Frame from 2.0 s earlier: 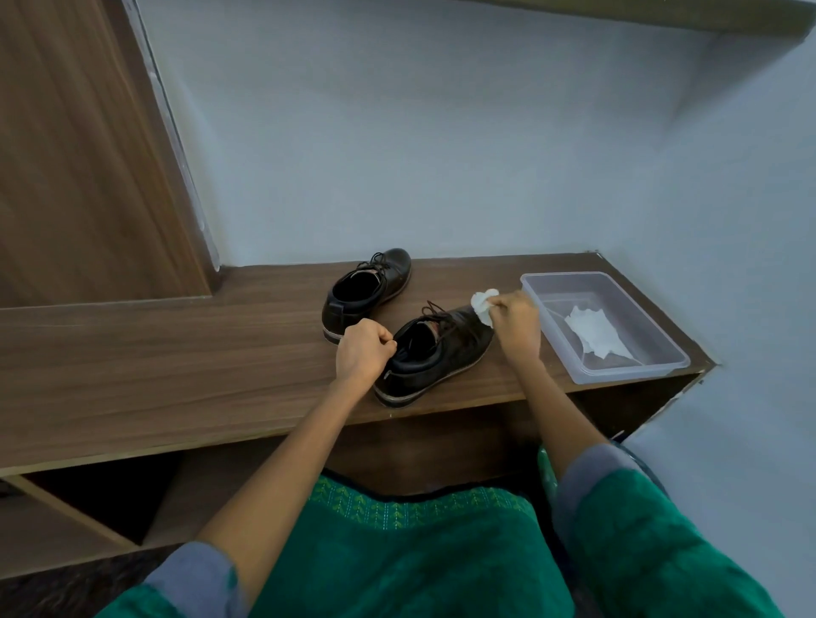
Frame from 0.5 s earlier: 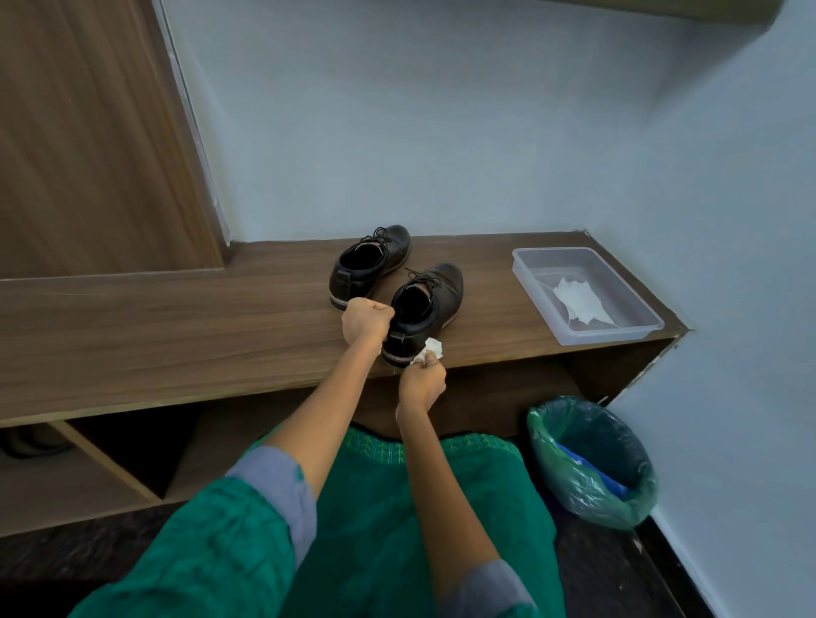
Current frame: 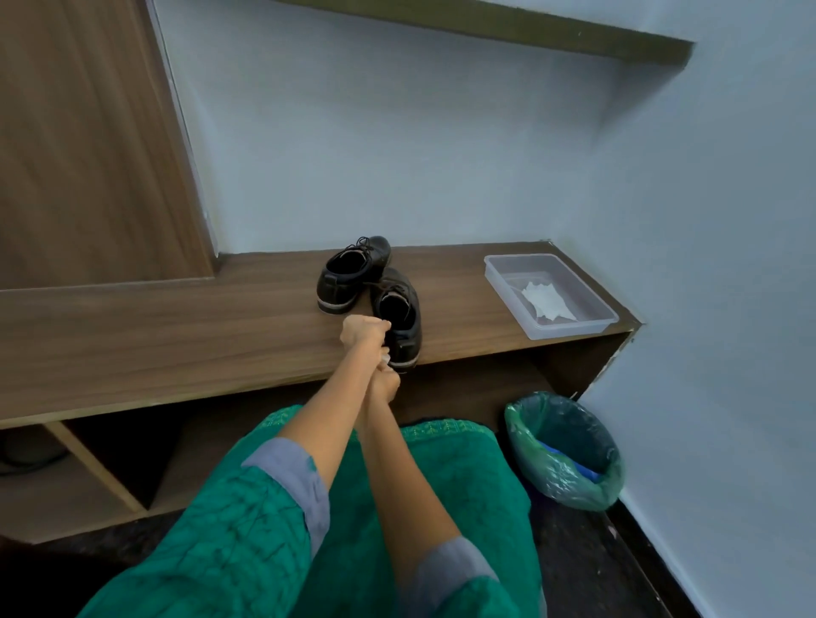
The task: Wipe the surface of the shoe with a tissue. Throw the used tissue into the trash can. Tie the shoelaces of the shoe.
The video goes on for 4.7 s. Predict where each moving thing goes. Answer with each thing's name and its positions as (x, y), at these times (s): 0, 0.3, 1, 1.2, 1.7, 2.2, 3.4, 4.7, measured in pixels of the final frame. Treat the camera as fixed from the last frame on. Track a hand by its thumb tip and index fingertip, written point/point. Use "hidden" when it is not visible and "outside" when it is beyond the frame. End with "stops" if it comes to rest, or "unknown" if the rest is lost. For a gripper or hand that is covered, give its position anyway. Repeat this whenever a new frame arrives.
black leather lace-up shoe: (399, 316) (397, 319) (397, 319) (397, 319) (397, 319) (397, 319) (394, 341) (394, 340)
crumpled white tissue: (385, 361) (414, 366) (562, 375) (591, 397) (564, 420) (542, 439) stops
left hand: (390, 326)/(384, 329) (397, 354)/(401, 371) (579, 382)/(569, 382) (598, 395)/(602, 398) (571, 389)/(574, 412) (570, 360)/(575, 355) (380, 330)/(373, 318) (364, 293)/(367, 294)
right hand: (377, 370)/(369, 360) (428, 373)/(424, 367) (580, 387)/(575, 384) (607, 409)/(608, 406) (599, 418)/(587, 412) (575, 359)/(566, 356) (408, 357)/(412, 328) (447, 301)/(447, 299)

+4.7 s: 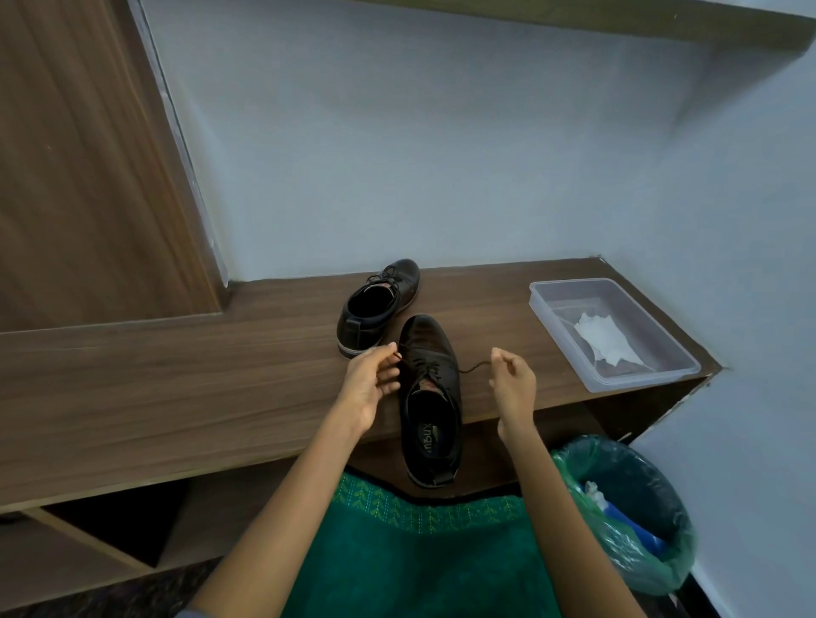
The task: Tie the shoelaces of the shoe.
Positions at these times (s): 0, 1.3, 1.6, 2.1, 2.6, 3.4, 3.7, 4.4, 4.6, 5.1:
black leather lace-up shoe: (428, 398) (428, 398) (428, 399) (430, 398) (428, 398) (431, 400) (429, 398) (430, 380) stops
left hand: (394, 346)/(397, 349) (422, 380)/(392, 344) (422, 382)/(390, 348) (423, 381)/(387, 346) (424, 383)/(393, 348) (435, 365)/(429, 365) (405, 347)/(415, 351) (429, 284)/(443, 289) (450, 293)/(458, 304) (440, 268)/(453, 282)
right hand: (494, 355)/(493, 350) (444, 374)/(442, 378) (440, 378)/(436, 375) (502, 366)/(495, 365) (449, 361)/(449, 365) (506, 388)/(488, 388) (511, 373)/(494, 373) (465, 272)/(457, 276) (452, 263)/(447, 270) (469, 291)/(462, 282)

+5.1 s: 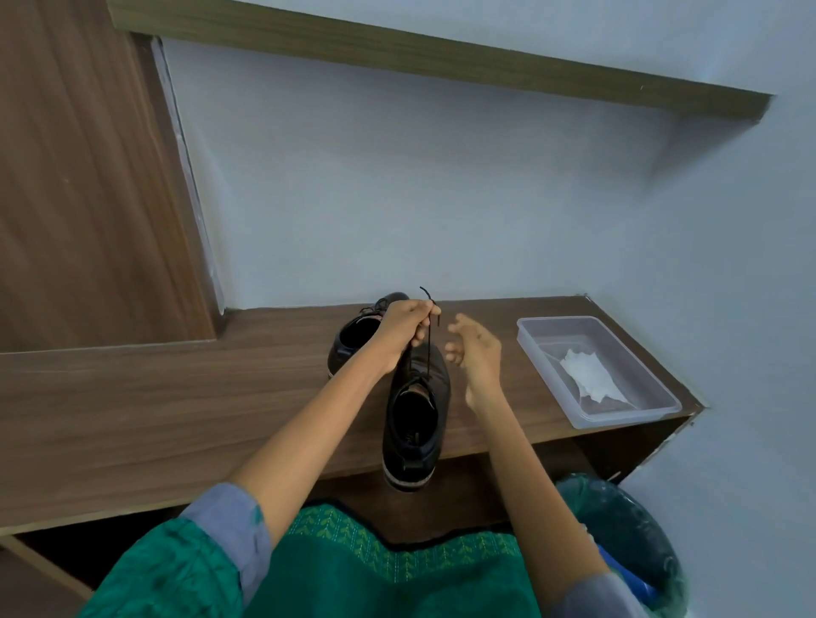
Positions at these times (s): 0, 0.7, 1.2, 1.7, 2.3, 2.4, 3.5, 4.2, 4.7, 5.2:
left hand: (429, 304)/(440, 317) (449, 305)/(458, 305) (436, 314)/(443, 317) (416, 307)/(423, 310) (424, 312)/(432, 332) (433, 316)/(437, 340) (352, 373)/(359, 373) (401, 375)/(407, 369) (402, 363)/(398, 372) (414, 359)/(423, 363)
right hand: (456, 327)/(450, 318) (437, 325)/(428, 341) (444, 314)/(432, 327) (440, 313)/(427, 329) (436, 336)/(430, 334) (435, 337)/(428, 333) (472, 396)/(477, 404) (439, 386)/(435, 389) (441, 377)/(453, 399) (425, 360)/(415, 365)

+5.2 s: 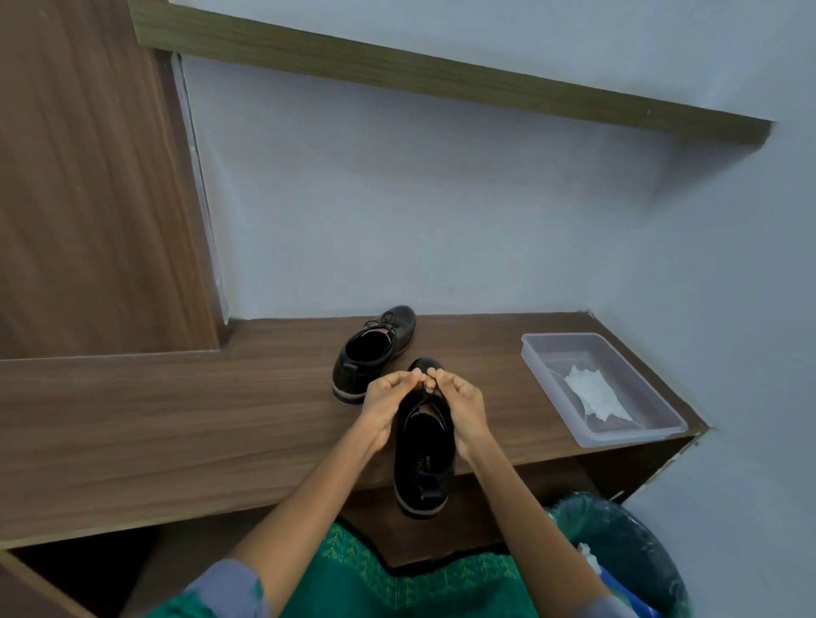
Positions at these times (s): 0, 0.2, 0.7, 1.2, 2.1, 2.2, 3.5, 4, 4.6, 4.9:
black leather lace-up shoe: (425, 437) (425, 438) (426, 439) (426, 440) (424, 438) (425, 439) (425, 441) (428, 439) (451, 405) (461, 380)
left hand: (422, 373)/(430, 378) (423, 386)/(430, 378) (417, 394)/(420, 380) (424, 388)/(425, 381) (423, 393)/(420, 363) (423, 392)/(418, 363) (429, 390)/(427, 394) (407, 396)/(404, 401) (426, 384)/(427, 378) (438, 365)/(437, 357)
right hand: (433, 374)/(422, 380) (435, 386)/(430, 367) (425, 388)/(429, 381) (430, 384)/(423, 385) (428, 381)/(421, 390) (431, 384)/(421, 390) (439, 398)/(445, 402) (447, 405)/(452, 419) (480, 410)/(476, 403) (487, 377)/(486, 368)

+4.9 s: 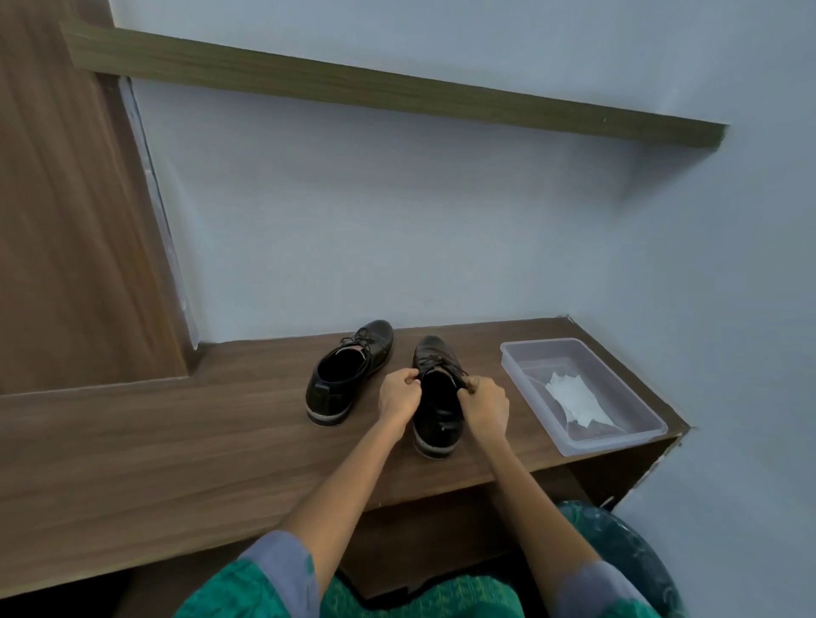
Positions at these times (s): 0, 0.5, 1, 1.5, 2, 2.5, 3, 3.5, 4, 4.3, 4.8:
black leather lace-up shoe: (348, 370) (355, 361) (349, 381) (355, 446) (357, 463) (357, 469) (360, 469) (357, 477) (357, 476) (360, 473) (348, 462)
left hand: (414, 381)/(414, 372) (343, 361)/(350, 347) (320, 374)/(329, 387) (330, 444)/(327, 433) (335, 463)/(334, 438) (337, 471)/(333, 446) (333, 471)/(334, 443) (327, 486)/(329, 447) (333, 485)/(330, 454) (335, 473)/(334, 445) (324, 433)/(326, 438)
right hand: (464, 391)/(463, 381) (397, 360)/(397, 363) (354, 389)/(376, 375) (368, 458)/(380, 431) (376, 467)/(380, 452) (371, 457)/(385, 450) (377, 462)/(383, 445) (401, 463)/(386, 474) (422, 458)/(428, 442) (372, 472)/(383, 451) (376, 446)/(383, 431)

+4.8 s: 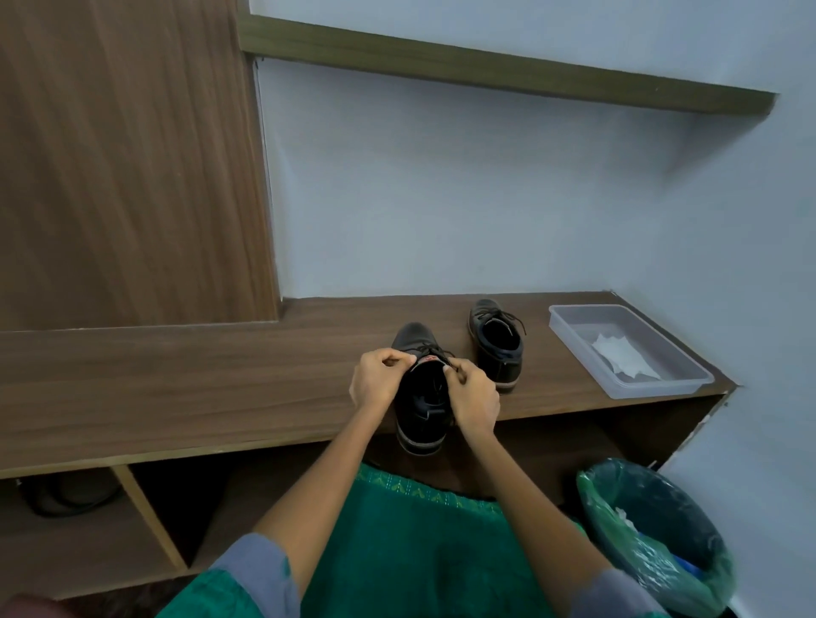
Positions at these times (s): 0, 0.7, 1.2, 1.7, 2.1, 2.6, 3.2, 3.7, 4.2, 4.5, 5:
left hand: (407, 352)/(408, 357) (354, 357)/(358, 345) (410, 353)/(413, 350) (404, 335)/(389, 354) (433, 284)/(411, 304) (416, 297)/(429, 307) (413, 324)/(421, 323) (381, 331)/(389, 322) (401, 357)/(404, 353) (402, 350)/(401, 351) (413, 313)/(423, 321)
right hand: (450, 365)/(454, 357) (454, 365)/(452, 357) (440, 340)/(438, 358) (458, 328)/(450, 331) (422, 322)/(422, 336) (427, 328)/(423, 330) (436, 325)/(442, 326) (477, 354)/(477, 375) (449, 351)/(453, 366) (450, 352)/(449, 360) (447, 311)/(452, 335)

